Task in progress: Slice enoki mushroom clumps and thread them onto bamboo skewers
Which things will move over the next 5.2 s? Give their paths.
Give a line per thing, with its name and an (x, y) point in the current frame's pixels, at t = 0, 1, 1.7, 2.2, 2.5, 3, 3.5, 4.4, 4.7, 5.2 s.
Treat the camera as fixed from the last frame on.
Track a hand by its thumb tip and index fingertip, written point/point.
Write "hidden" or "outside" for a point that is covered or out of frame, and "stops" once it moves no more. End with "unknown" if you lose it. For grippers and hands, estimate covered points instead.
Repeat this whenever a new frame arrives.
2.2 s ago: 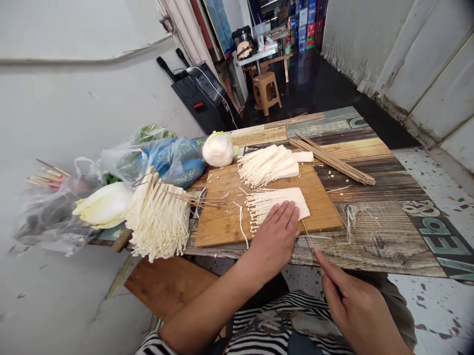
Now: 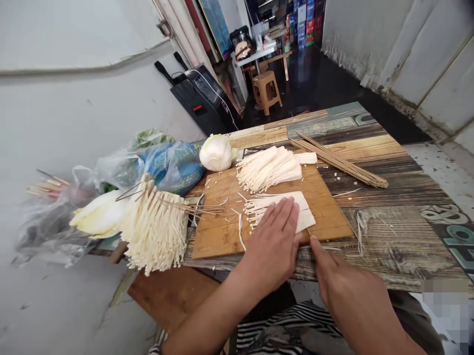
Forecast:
flat enoki mushroom slab: (284, 213) (284, 213) (284, 213) (284, 213) (284, 213) (284, 213) (284, 213) (287, 178) (321, 109) (322, 114)
bamboo skewer: (308, 232) (306, 227) (307, 232) (309, 235) (309, 236) (305, 232) (304, 226) (333, 192) (343, 105) (341, 115)
right hand: (325, 259)/(312, 239) (319, 255)/(309, 236) (318, 250)/(306, 229) (328, 268)/(314, 242) (331, 279)/(316, 252) (324, 269)/(312, 246) (316, 248)/(308, 230) (367, 222)/(343, 183) (357, 123)/(346, 111) (343, 117)/(346, 116)

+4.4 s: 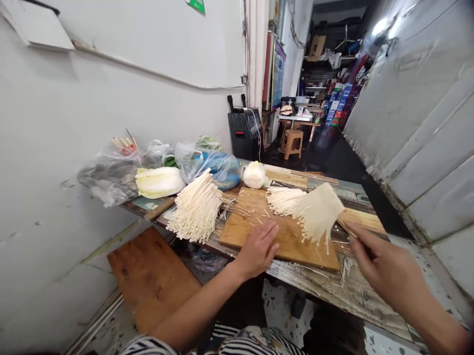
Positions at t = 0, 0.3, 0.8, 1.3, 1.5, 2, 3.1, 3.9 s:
flat enoki mushroom slab: (320, 211) (341, 184) (337, 184) (339, 188) stops
bamboo skewer: (344, 225) (354, 188) (349, 190) (351, 198) stops
thin enoki mushroom slice: hidden hidden hidden hidden hidden (292, 204) (292, 197) (290, 249)
enoki mushroom slice: hidden hidden hidden hidden hidden (288, 195) (286, 180) (296, 209)
left hand: (278, 246)/(282, 229) (276, 246)/(282, 234) (280, 247)/(283, 238) (284, 209)/(283, 213) (278, 189)/(279, 190) (298, 190)/(295, 189) (297, 180)/(296, 177) (311, 211)/(309, 210)
right hand: (356, 242)/(348, 224) (359, 200)/(355, 191) (350, 192)/(351, 192) (318, 191)/(316, 188) (297, 197)/(295, 189) (303, 216)/(304, 211) (305, 192)/(304, 194) (304, 241)/(308, 244)

